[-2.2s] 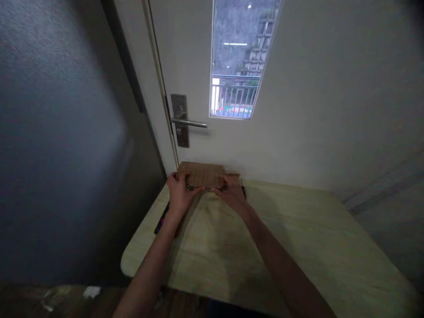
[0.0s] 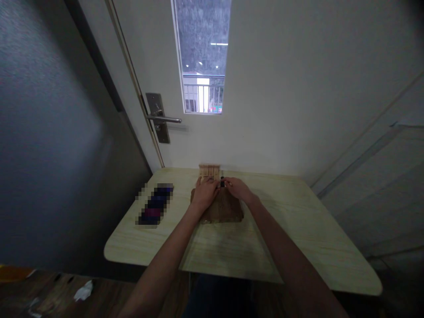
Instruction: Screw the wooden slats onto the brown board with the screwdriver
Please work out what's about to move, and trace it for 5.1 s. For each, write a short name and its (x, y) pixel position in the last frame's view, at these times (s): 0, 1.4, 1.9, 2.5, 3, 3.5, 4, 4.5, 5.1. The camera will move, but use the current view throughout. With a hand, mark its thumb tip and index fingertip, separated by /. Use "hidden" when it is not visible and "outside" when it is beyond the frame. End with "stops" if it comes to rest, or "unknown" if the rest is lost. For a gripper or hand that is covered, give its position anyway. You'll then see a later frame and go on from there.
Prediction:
brown board: (218, 207) (218, 207) (218, 207) (218, 207) (218, 207) (218, 207) (217, 202) (215, 200) (216, 196)
curved wooden slat with holes: hidden (228, 185) (226, 192) (226, 194) (226, 189) (230, 196) (230, 195) (230, 197) (233, 198)
black-handled screwdriver: (223, 183) (253, 177) (246, 181) (246, 182) (244, 178) (237, 177) (236, 177) (238, 178) (235, 173)
left hand: (218, 189)/(220, 185) (214, 191)/(220, 192) (209, 189)/(214, 187) (213, 187)/(215, 179) (222, 198)/(218, 195) (224, 208)/(232, 205) (228, 222)/(226, 198) (227, 219)/(229, 200) (231, 204)/(233, 202)
right hand: (227, 182)/(221, 184) (247, 173)/(248, 175) (238, 179)/(237, 181) (239, 181)/(237, 183) (235, 180)/(237, 178) (230, 179)/(231, 178) (230, 179)/(230, 178) (232, 180)/(233, 179) (234, 179)/(231, 176)

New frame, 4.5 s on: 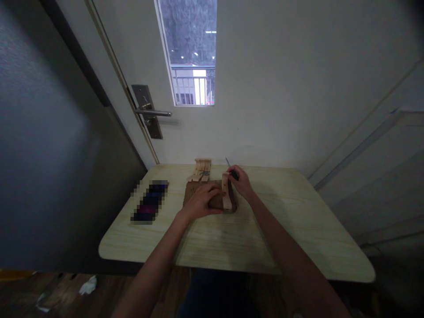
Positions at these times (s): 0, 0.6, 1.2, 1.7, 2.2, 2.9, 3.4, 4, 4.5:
left hand: (223, 214)/(225, 196) (227, 200)/(229, 198) (223, 202)/(223, 190) (225, 201)/(227, 194) (219, 192)/(225, 188) (209, 173)/(208, 172) (207, 171)/(209, 173) (226, 176)/(225, 176) (220, 184)/(224, 187)

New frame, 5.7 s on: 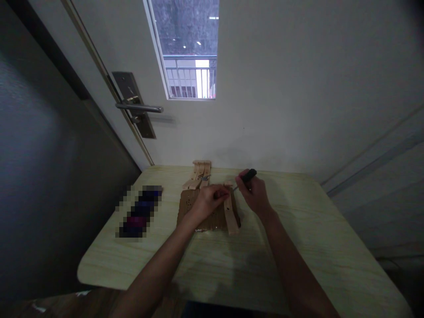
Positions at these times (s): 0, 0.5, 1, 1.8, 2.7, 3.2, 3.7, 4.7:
black-handled screwdriver: (246, 179) (241, 179) (238, 178) (238, 178) (227, 178) (229, 179) (230, 179) (233, 182)
left hand: (227, 197)/(228, 195) (226, 197)/(222, 197) (225, 197)/(222, 198) (225, 197)/(223, 198) (225, 197)/(224, 197) (230, 212)/(225, 183) (231, 222)/(227, 183) (234, 221)/(228, 183)
right hand: (236, 178)/(238, 183) (230, 182)/(233, 185) (229, 183)/(232, 182) (229, 183)/(233, 171) (230, 182)/(224, 169) (231, 183)/(227, 170) stops

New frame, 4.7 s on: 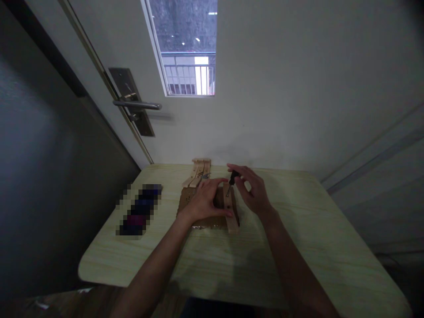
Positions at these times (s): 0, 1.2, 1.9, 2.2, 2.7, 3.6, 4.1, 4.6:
right hand: (234, 179)/(227, 167) (230, 180)/(229, 170) (228, 182)/(231, 170) (233, 181)/(230, 169) (229, 183)/(229, 171) (227, 183)/(232, 173) (232, 181)/(237, 172) (230, 182)/(231, 172)

